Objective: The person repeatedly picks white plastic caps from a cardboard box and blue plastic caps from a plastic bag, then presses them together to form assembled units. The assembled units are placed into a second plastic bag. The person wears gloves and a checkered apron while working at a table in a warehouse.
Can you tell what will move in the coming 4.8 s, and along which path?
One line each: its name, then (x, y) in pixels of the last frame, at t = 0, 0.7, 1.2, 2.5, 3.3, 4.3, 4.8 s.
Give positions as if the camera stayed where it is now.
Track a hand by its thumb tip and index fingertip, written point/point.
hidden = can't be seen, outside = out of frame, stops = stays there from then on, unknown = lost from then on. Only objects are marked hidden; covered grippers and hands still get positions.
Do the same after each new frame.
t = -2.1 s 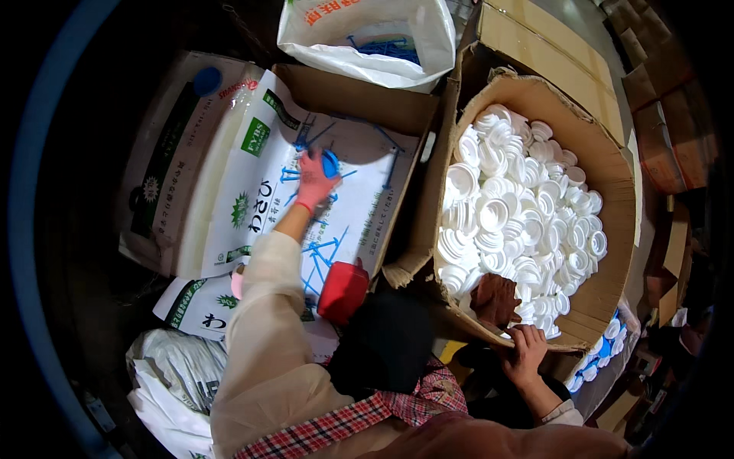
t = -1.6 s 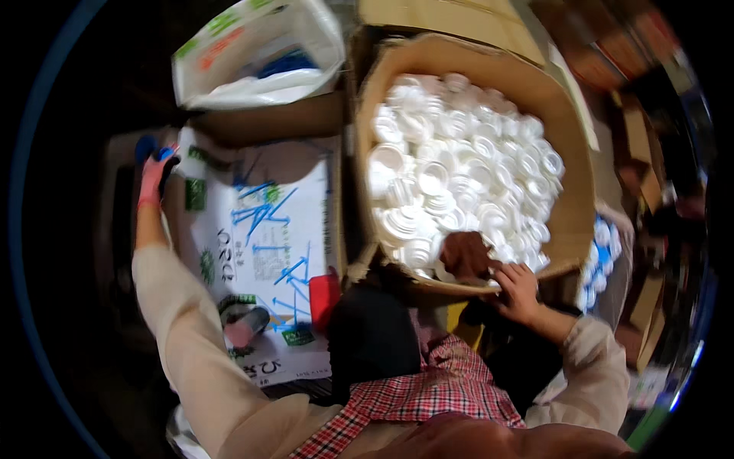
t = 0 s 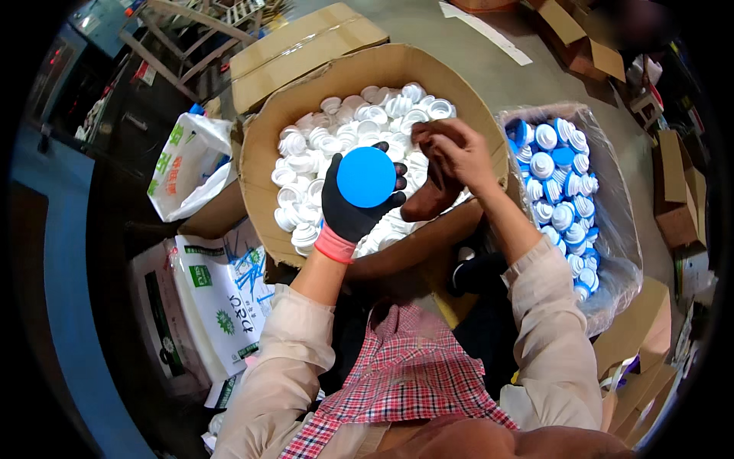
blue plastic cap: (329, 223) (329, 223) (329, 223) (374, 201) (360, 174) (310, 165) (308, 168)
blue plastic cap: (366, 177) (358, 171) (356, 175) (375, 224) stops
brown cloth: (434, 181) (378, 184) (361, 205) (417, 195) (356, 202) hidden hidden
left hand: (338, 155)/(386, 147) (335, 160)/(366, 150) (372, 186)/(368, 171) (363, 183)/(363, 169) (336, 156)/(369, 148) (273, 153)/(319, 132) (280, 153)/(328, 132)
right hand: (434, 140)/(430, 128) (403, 187)/(389, 165) (378, 215)/(365, 200) (407, 183)/(402, 168) (371, 211)/(351, 205) (417, 184)/(409, 180) (404, 164)/(406, 161)

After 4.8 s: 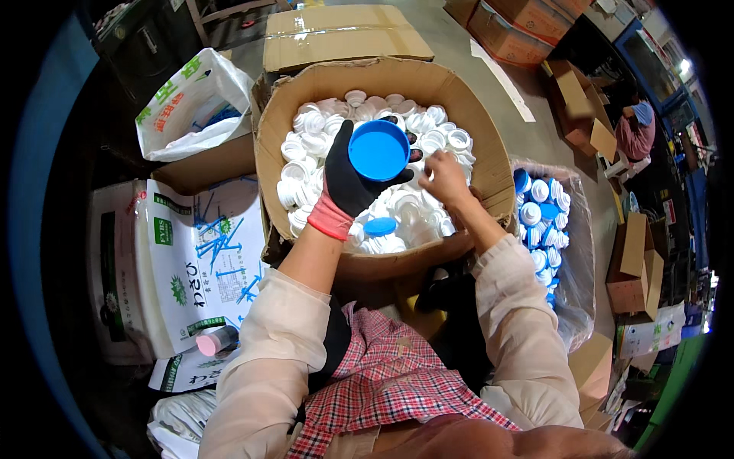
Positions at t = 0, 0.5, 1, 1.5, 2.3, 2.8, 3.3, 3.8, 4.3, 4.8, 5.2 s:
blue plastic cap: (378, 150) (397, 169) (412, 174) (399, 165) (417, 179) (434, 169) (434, 168) (548, 273) hidden hidden hidden
blue plastic cap: (380, 226) (380, 226) (380, 226) (380, 226) (380, 226) (380, 226) (380, 226) (380, 226) (380, 226) (380, 226) (380, 192)
white ribbed plastic cap: (429, 172) (455, 184) (430, 213) (452, 191) (425, 181) (426, 182) (430, 182) (535, 275) hidden hidden hidden
left hand: (349, 125)/(395, 123) (399, 179)/(387, 140) (377, 135)/(409, 138) (353, 131)/(405, 127) (399, 153)/(427, 142) (431, 190)/(431, 145) (407, 183)/(405, 157) (429, 199)/(428, 187) (419, 189)/(418, 182) (391, 157)/(391, 151) (377, 197)/(365, 173)
right hand: (426, 177)/(428, 175) (446, 207)/(455, 171) (439, 232)/(423, 207) (449, 223)/(455, 175) (420, 211)/(436, 166) (438, 196)/(434, 163) (440, 205)/(449, 166) (531, 278)/(547, 270) (508, 260)/(520, 258) (401, 223)/(391, 212) (390, 196)/(387, 188)

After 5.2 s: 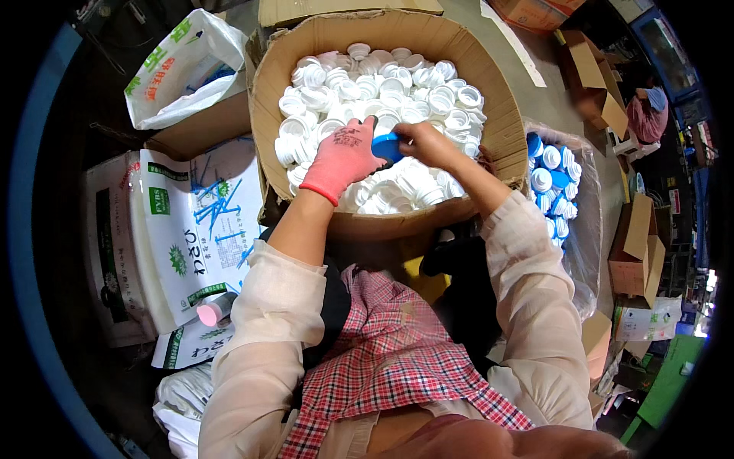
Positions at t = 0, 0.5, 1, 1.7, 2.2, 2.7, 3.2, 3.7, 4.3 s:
blue plastic cap: (388, 147) (386, 109) (409, 114) (427, 113) (417, 140) (424, 139) (424, 133) (446, 123) (446, 130)
white ribbed plastic cap: hidden (418, 173) (436, 149) (440, 175) (458, 147) (446, 143) (441, 143) (451, 139) (450, 140)
left hand: (385, 151)/(372, 126) (367, 85)/(400, 79) (410, 117)/(405, 92) (424, 111)/(416, 76) (398, 89)/(451, 102) (424, 110)/(456, 100) (444, 125)/(452, 103) (443, 143)/(442, 118) (437, 124)/(440, 129)
right hand: (399, 151)/(395, 143) (433, 183)/(426, 178) (438, 164)/(438, 125) (446, 197)/(438, 155) (451, 178)/(467, 126) (441, 170)/(456, 126) (436, 169)/(452, 127) (451, 161)/(459, 114) (476, 135)/(461, 130)

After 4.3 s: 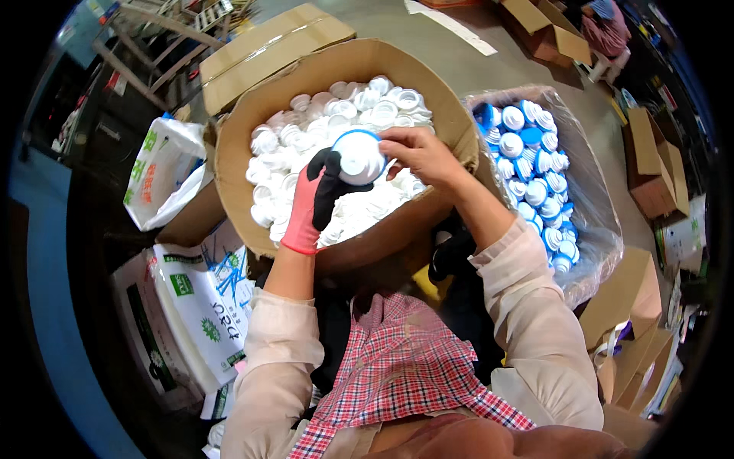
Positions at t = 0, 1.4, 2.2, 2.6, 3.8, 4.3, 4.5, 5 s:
left hand: (331, 155)/(350, 154) (359, 195)/(359, 185) (347, 208)/(343, 196) (349, 209)/(351, 206) (352, 198)/(353, 190) (201, 293)/(201, 286) (219, 329)/(221, 325) (234, 281)/(233, 283)
right hand: (381, 143)/(371, 144) (434, 200)/(428, 188) (350, 272)/(342, 257) (326, 274)/(320, 260) (375, 255)/(371, 240) (399, 261)/(395, 247) (406, 246)/(400, 236) (354, 251)/(338, 229)

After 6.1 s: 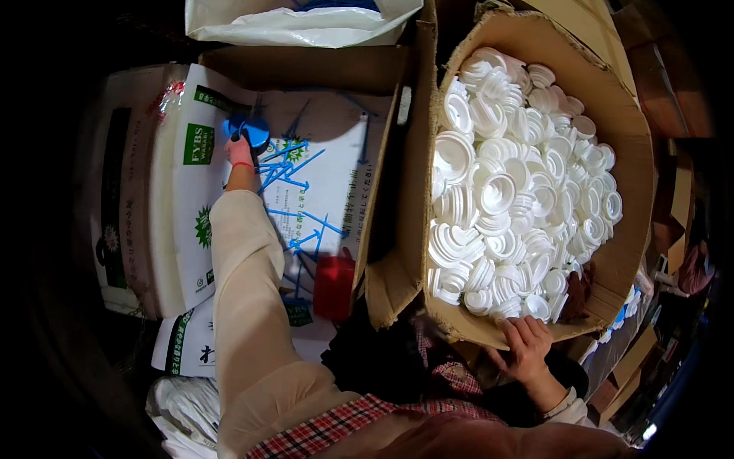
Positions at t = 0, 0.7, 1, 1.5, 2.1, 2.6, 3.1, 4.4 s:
brown cloth: (577, 293) (577, 293) (577, 293) (579, 263) (603, 345) (586, 344) (594, 311) (582, 333)
blue plastic cap: (235, 126) (543, 343) (584, 327) (590, 343) (627, 355) (619, 398) (544, 271) (603, 378)
blue plastic cap: (257, 133) (556, 272) (594, 276) (571, 322) (637, 312) (628, 347) (515, 307) (515, 307)
left hand: (240, 132)/(238, 134) (506, 254)/(503, 231) (570, 260)/(558, 243) (579, 288)/(578, 268) (616, 272)/(627, 266) (607, 322)/(624, 296) (513, 236)/(498, 211) (607, 278)/(603, 293)
right hand: (492, 350)/(503, 320) (563, 276)/(572, 256) (576, 273)/(579, 265) (566, 271)/(566, 264) (598, 324)/(608, 317) (613, 302)/(621, 294) (605, 306)/(613, 281) (605, 311)/(615, 308)

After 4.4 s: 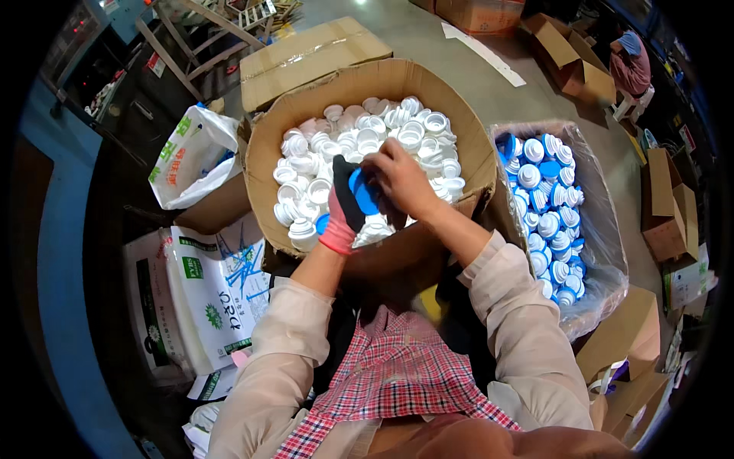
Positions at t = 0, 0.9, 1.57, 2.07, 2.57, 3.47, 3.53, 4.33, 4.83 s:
brown cloth: (388, 197) (457, 183) stops
blue plastic cap: (364, 190) (334, 180) (363, 182) (365, 178) (358, 170) (375, 164) (379, 169) hidden hidden
white ribbed plastic cap: hidden (399, 173) (404, 159) (379, 177) (370, 181) (377, 178) (381, 180) (572, 265) hidden
left hand: (337, 161)/(369, 168) (294, 154)/(345, 150) (324, 148)/(374, 151) (386, 184)/(377, 153) (376, 179)/(375, 149) (350, 175)/(353, 163) (357, 175)/(362, 161) (379, 183)/(380, 182) (330, 209)/(323, 202)
right hand: (377, 172)/(369, 163) (401, 182)/(402, 177) (412, 187)/(400, 143) (391, 198)/(377, 163) (386, 201)/(369, 167) (386, 167)/(382, 161) (392, 173)/(389, 162) (579, 262)/(582, 269) (562, 208)/(562, 209)

